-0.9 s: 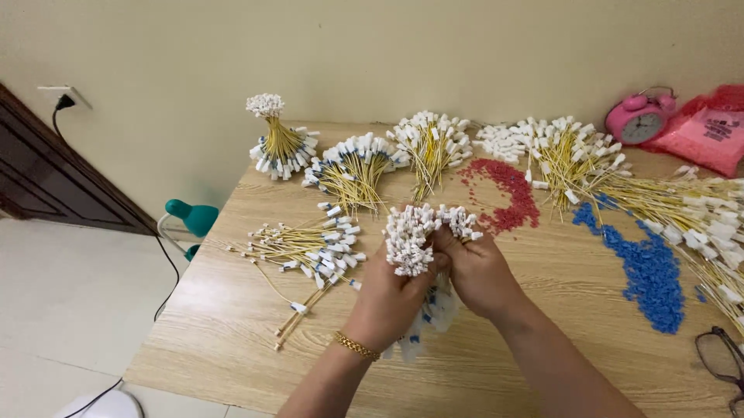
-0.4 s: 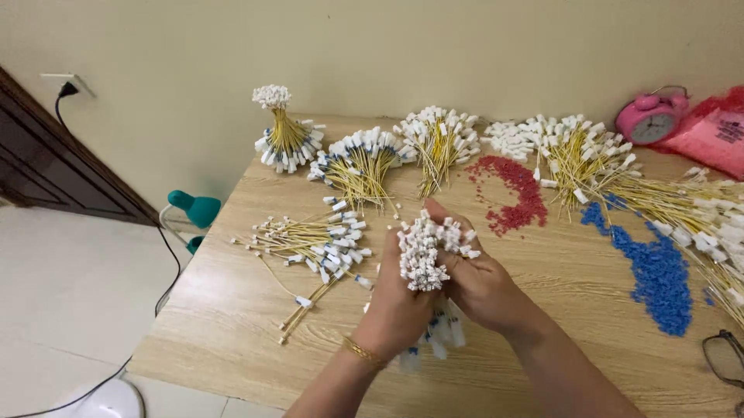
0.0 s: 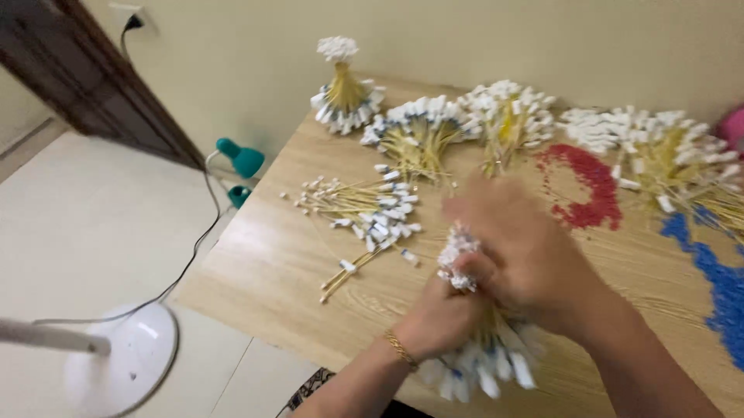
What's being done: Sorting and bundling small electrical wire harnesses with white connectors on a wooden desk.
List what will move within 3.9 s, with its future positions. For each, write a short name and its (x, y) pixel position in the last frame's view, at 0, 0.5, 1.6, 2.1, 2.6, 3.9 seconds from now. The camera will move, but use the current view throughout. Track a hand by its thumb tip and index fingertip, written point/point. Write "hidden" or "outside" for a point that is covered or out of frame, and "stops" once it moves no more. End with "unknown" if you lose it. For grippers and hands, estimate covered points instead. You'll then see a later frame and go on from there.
large bundle of yellow wires with white connectors: (477, 313) (390, 356) (311, 354) (315, 352) (302, 342) (374, 379)
small bunch of yellow wires with white connectors: (358, 207) (358, 207) (358, 207) (354, 194) (351, 192) (535, 223)
single yellow wire with white connector: (325, 244) (332, 227) (354, 244) (351, 251) stops
left hand: (492, 276)/(499, 275) (396, 332)/(405, 345) (292, 322)/(311, 325) (301, 321)/(317, 318) (289, 311)/(304, 309) (368, 348)/(380, 352)
right hand: (479, 240)/(471, 179) (336, 237)/(346, 234) (366, 251)/(371, 252) (339, 236)/(349, 225) (316, 212)/(338, 173) (516, 209)/(519, 204)

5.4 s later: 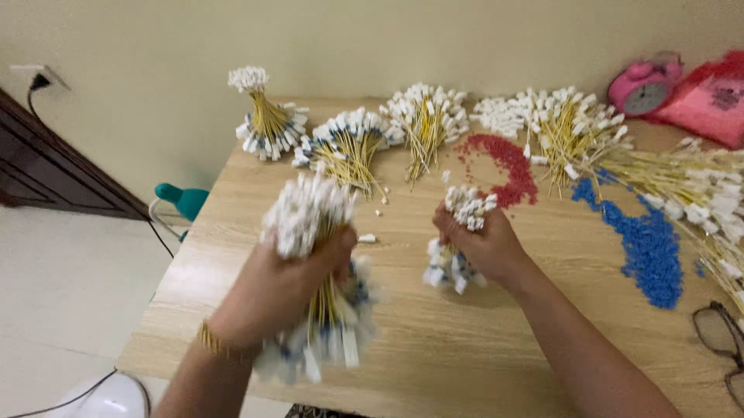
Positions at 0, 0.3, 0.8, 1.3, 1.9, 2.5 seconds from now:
large bundle of yellow wires with white connectors: (316, 279) (404, 235) (425, 254) (407, 235) (383, 223) (417, 229)
small bunch of yellow wires with white connectors: (460, 238) (464, 254) (482, 255) (468, 253) (461, 246) (459, 250)
left hand: (351, 239)/(350, 248) (453, 207)/(448, 206) (466, 233)/(458, 233) (453, 202)/(445, 219) (430, 196)/(417, 209) (452, 201)/(451, 195)
right hand: (441, 215)/(441, 213) (429, 239)/(427, 227) (439, 236)/(436, 223) (436, 233)/(444, 230) (432, 229)/(434, 217) (429, 229)/(433, 223)

